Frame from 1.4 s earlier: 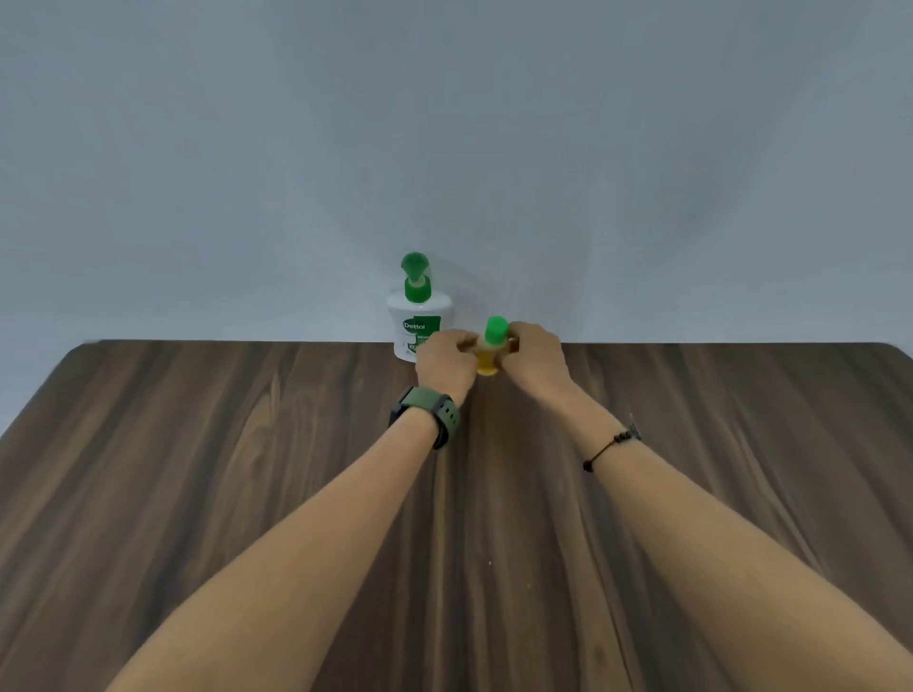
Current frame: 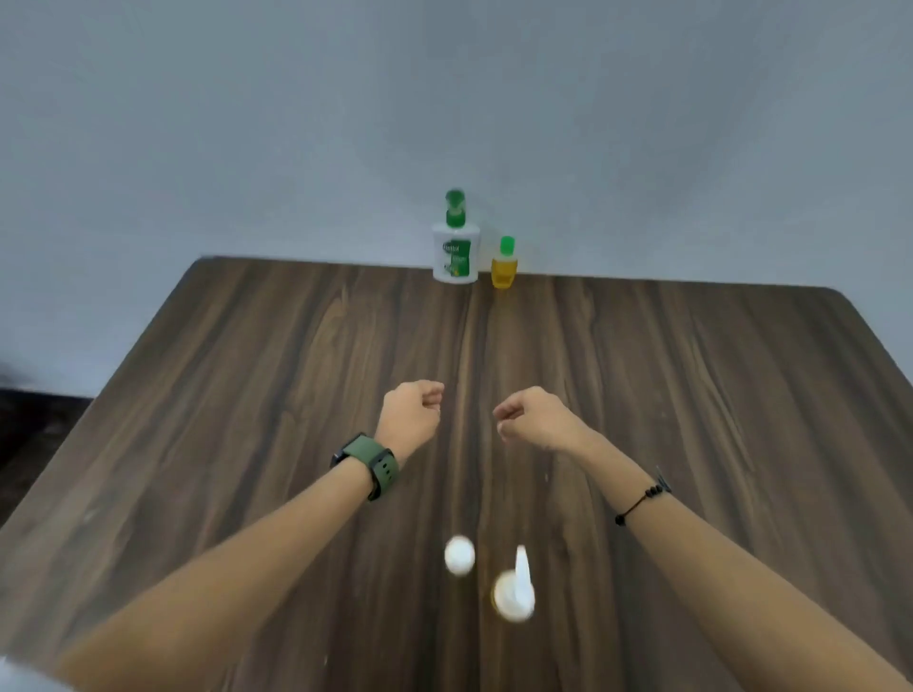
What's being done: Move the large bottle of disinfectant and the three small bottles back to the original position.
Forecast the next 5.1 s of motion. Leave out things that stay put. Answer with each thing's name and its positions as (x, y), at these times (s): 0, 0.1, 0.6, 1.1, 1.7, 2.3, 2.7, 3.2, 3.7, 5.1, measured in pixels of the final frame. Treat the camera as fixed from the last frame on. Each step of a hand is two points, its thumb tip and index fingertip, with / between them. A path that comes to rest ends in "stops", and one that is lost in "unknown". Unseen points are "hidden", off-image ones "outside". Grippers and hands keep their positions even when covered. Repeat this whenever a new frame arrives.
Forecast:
small yellow bottle with white cap: (459, 556) (459, 556) (464, 558) (501, 415) (542, 264) stops
small yellow bottle with white pump: (514, 592) (514, 592) (514, 592) (514, 592) (514, 592) (514, 592) (514, 592) (508, 602) (524, 518) (585, 268)
left hand: (431, 405)/(438, 384) (418, 460)/(430, 438) (457, 569)/(456, 560) (499, 415)/(498, 409) (534, 269)/(543, 268) (530, 275)/(546, 268) (450, 439)/(446, 416) (491, 630)/(504, 576) (515, 540)/(514, 504) (580, 274)/(584, 251)
right hand: (501, 428)/(493, 415) (501, 486)/(489, 472) (488, 556)/(471, 554) (514, 413)/(504, 412) (552, 265)/(546, 261) (558, 272)/(568, 263) (519, 446)/(505, 438) (532, 624)/(508, 590) (515, 546)/(520, 506) (590, 278)/(592, 257)

